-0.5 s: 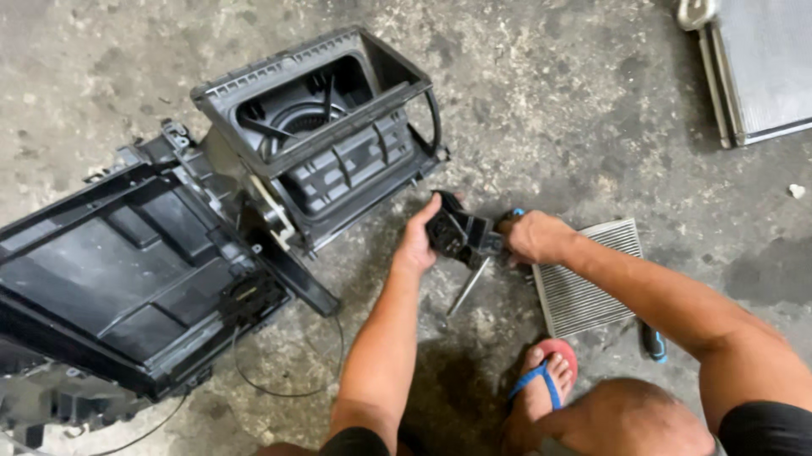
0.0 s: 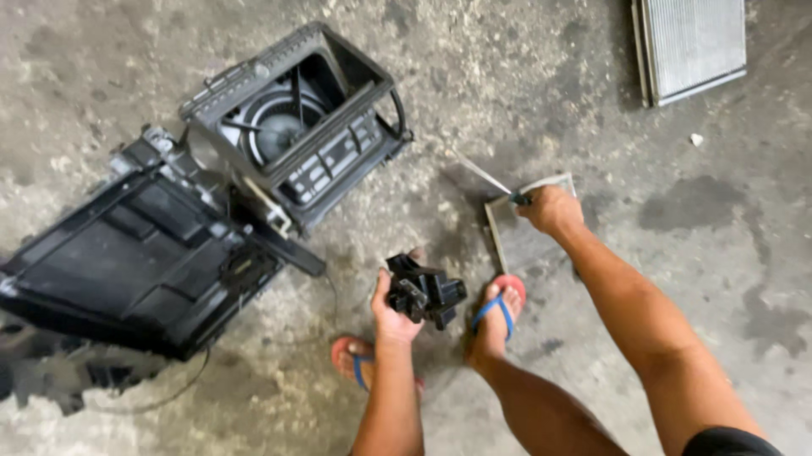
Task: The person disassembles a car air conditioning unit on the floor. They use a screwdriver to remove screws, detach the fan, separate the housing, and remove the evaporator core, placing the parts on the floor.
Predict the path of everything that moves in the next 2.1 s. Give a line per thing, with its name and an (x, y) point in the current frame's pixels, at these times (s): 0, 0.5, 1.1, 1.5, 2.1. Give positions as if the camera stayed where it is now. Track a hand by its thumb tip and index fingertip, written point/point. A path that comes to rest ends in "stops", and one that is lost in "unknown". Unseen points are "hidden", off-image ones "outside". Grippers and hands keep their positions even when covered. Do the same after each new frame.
small black plastic bracket assembly: (424, 291) (404, 370) (446, 343) (387, 342) (417, 345)
long screwdriver with blue and black handle: (502, 189) (582, 256) stops
gray pleated cabin air filter: (530, 231) (530, 231) (532, 219) (544, 214) (540, 215)
left hand: (380, 270)/(417, 255) (354, 337)/(387, 321) (398, 313)/(427, 292) (337, 316)/(374, 298) (372, 319)/(396, 300)
right hand: (517, 210)/(523, 201) (593, 289)/(605, 286) (477, 250)/(476, 240) (495, 218)/(495, 213) (472, 223)/(478, 219)

